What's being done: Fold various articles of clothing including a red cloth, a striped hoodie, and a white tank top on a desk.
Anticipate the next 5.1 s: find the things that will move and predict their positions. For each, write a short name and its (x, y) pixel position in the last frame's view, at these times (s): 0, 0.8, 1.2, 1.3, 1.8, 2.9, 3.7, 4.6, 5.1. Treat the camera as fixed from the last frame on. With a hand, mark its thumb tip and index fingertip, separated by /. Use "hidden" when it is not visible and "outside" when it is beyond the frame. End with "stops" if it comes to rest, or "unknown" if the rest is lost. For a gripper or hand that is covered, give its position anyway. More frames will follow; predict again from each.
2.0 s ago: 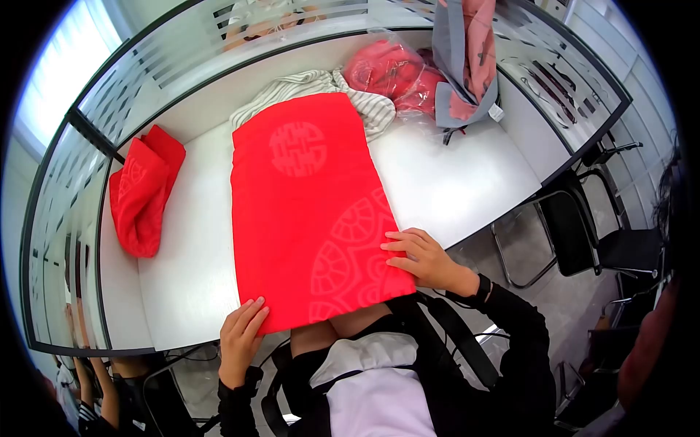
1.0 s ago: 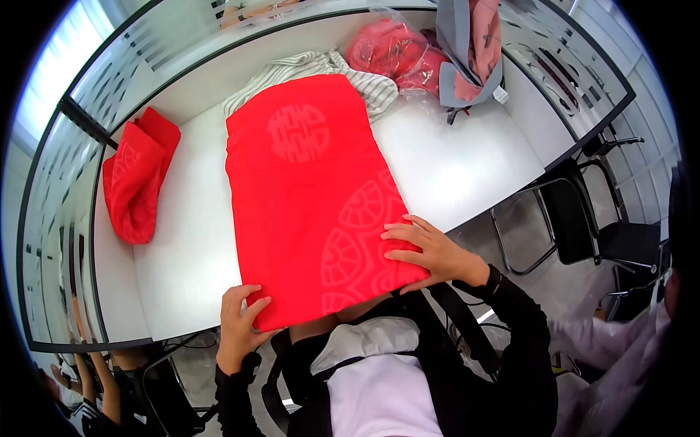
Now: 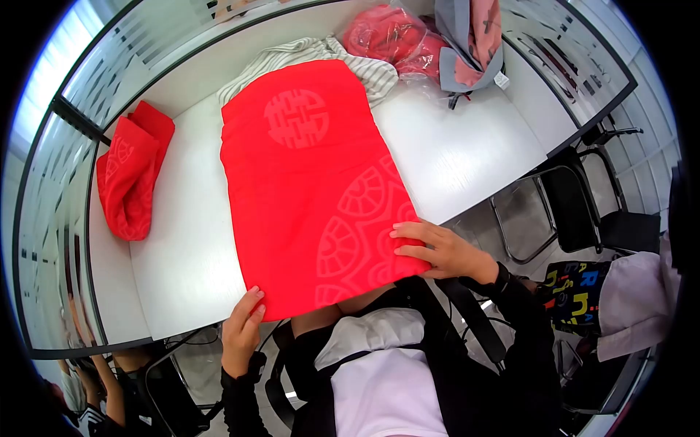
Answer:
red patterned cloth: (314, 191) (318, 249) (299, 191) (306, 193) (307, 192) (285, 171) (221, 194) (250, 205) (246, 213)
white striped zip hoodie: (312, 50) (312, 50) (312, 50) (312, 50) (312, 50) (312, 50) (329, 82) (262, 89) (262, 89)
left hand: (258, 311)/(262, 305) (245, 380)/(250, 369) (191, 181)/(199, 179) (211, 170)/(211, 168) (228, 170)/(221, 164) (249, 147)/(252, 127) (118, 205)/(127, 193) (209, 225)/(184, 196) (179, 227)/(135, 190)
right hand: (418, 268)/(400, 252) (461, 304)/(442, 297) (356, 111)/(355, 104) (345, 115)/(347, 107) (343, 112)/(344, 115) (296, 81)/(281, 51) (355, 128)/(340, 116) (265, 179)/(262, 167) (259, 153)/(236, 132)

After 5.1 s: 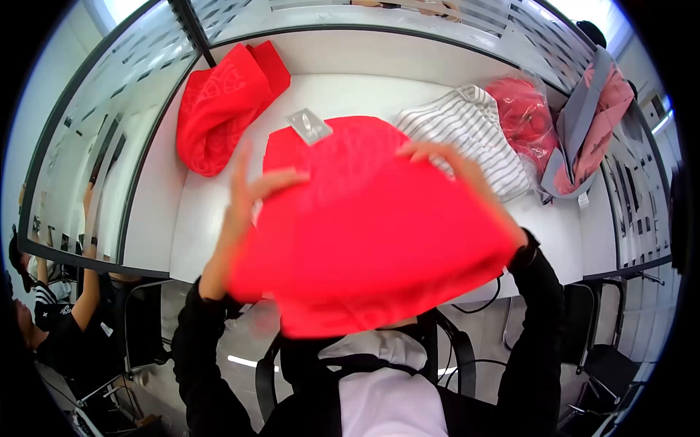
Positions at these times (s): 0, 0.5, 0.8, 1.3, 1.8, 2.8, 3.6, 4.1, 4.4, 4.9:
red patterned cloth: (361, 224) (358, 257) (351, 239) (351, 208) (351, 212) hidden (51, 286) stops
white striped zip hoodie: (468, 133) (468, 133) (468, 133) (468, 133) (468, 133) (468, 133) (459, 145) (431, 150) (389, 148) (379, 151)
left hand: (303, 213)/(265, 145) (325, 321)/(343, 316) (297, 277)/(282, 247) (295, 204)/(272, 193) (310, 221)/(259, 163) (32, 286)/(31, 319) (91, 243)/(79, 242) (345, 131)/(342, 122) (342, 143)/(337, 132) (311, 120)/(313, 133)
right hand: (428, 194)/(414, 160) (434, 308)/(400, 290) (427, 260)/(420, 228) (390, 188)/(413, 175) (395, 208)/(385, 195) (439, 174)/(431, 175) (460, 159)/(469, 131) (427, 157)/(449, 135) (389, 158)/(392, 150) (392, 155)/(407, 153)

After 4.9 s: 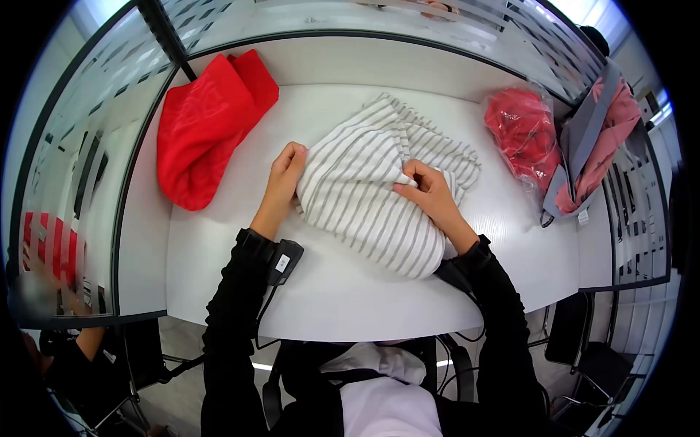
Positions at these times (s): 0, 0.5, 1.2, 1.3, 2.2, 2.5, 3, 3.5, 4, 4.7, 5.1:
white striped zip hoodie: (383, 188) (383, 191) (388, 194) (390, 192) (374, 61) (455, 67) (395, 183) (405, 185) (399, 177) stops
left hand: (304, 147)/(307, 161) (334, 177)/(334, 162) (316, 163)/(312, 158) (310, 171)/(302, 165) outside (280, 22)/(266, 25) (259, 213)/(267, 184) (253, 206)/(268, 181) (253, 190)/(260, 180) (257, 200)/(265, 177) (258, 194)/(261, 175)
right hand: (395, 187)/(411, 185) (420, 188)/(418, 183) (420, 136)/(406, 119) (458, 175)/(449, 164) unknown

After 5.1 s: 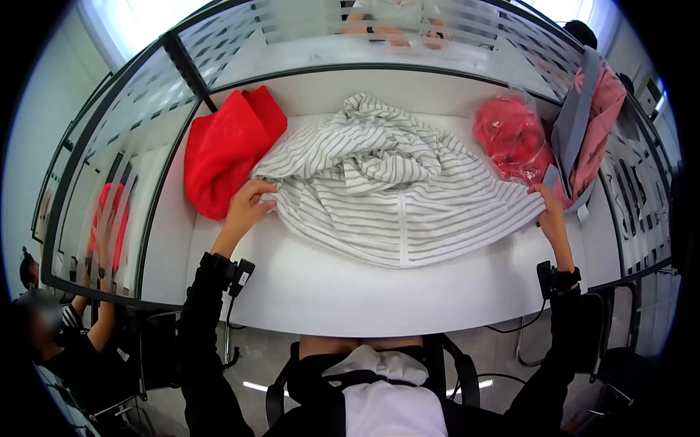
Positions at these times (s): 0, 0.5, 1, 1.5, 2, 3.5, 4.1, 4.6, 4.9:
red patterned cloth: (109, 224) (109, 224) (109, 224) (109, 224) (109, 224) (257, 124) (208, 74) (222, 127) (223, 125)
white striped zip hoodie: (392, 184) (394, 187) (391, 115) (381, 207) (396, 45) (390, 220) stops
left hand: (269, 206)/(272, 190) (281, 226)/(287, 196) (177, 104)/(187, 90) (168, 213)/(183, 211) unknown
right hand: (543, 211)/(532, 192) (535, 206)/(524, 194) (592, 135)/(583, 118) (575, 207)/(563, 208) unknown

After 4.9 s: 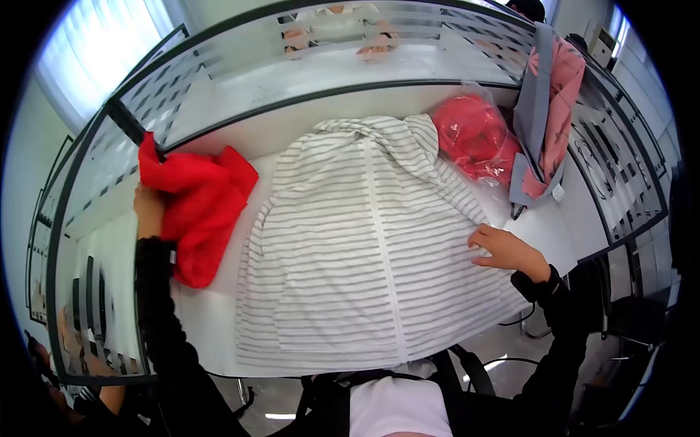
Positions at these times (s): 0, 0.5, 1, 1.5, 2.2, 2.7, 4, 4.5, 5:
red patterned cloth: (184, 184) (169, 218) stops
white striped zip hoodie: (366, 243) (366, 243) (370, 251) (363, 244) (378, 238) (368, 246) (370, 253) (370, 253) (376, 259)
left hand: (165, 188)/(156, 176) (249, 301)/(251, 271) (259, 340)/(258, 302) (306, 146)/(291, 151) (190, 11)/(191, 7) (122, 161)/(112, 154) (261, 370)/(244, 350) stops
right hand: (475, 263)/(474, 248) (477, 256)/(470, 228) (472, 261)/(458, 229) (352, 132)/(366, 119) (481, 52)/(478, 47) (551, 99)/(548, 92) (495, 242)/(498, 242) (527, 146)/(537, 143) (588, 48)/(578, 45)

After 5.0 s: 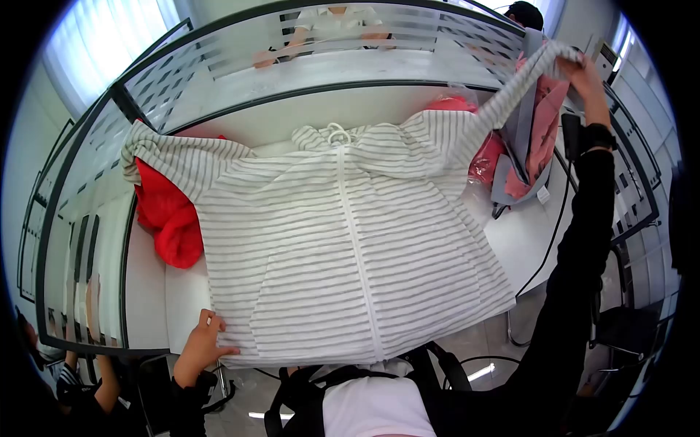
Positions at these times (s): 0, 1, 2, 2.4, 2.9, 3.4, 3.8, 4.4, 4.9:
white striped zip hoodie: (348, 246) (339, 246) (337, 244) (327, 245) (316, 245) (312, 242) (291, 230) (338, 250) (338, 246)
left hand: (238, 354)/(220, 331) (272, 316)/(276, 286) (267, 321)/(272, 302) (264, 288)/(278, 268) (231, 195)/(220, 175) (151, 159)/(153, 160) (195, 119)/(187, 112) (280, 253)/(287, 237) (291, 235)/(299, 216)
right hand: (576, 51)/(566, 48) (429, 151)/(420, 146) (384, 220)/(371, 203) (373, 281)/(354, 259) (369, 253)/(376, 245) (333, 225)/(330, 232) (361, 217)/(352, 221) (398, 204)/(386, 195) (387, 219)/(373, 188)

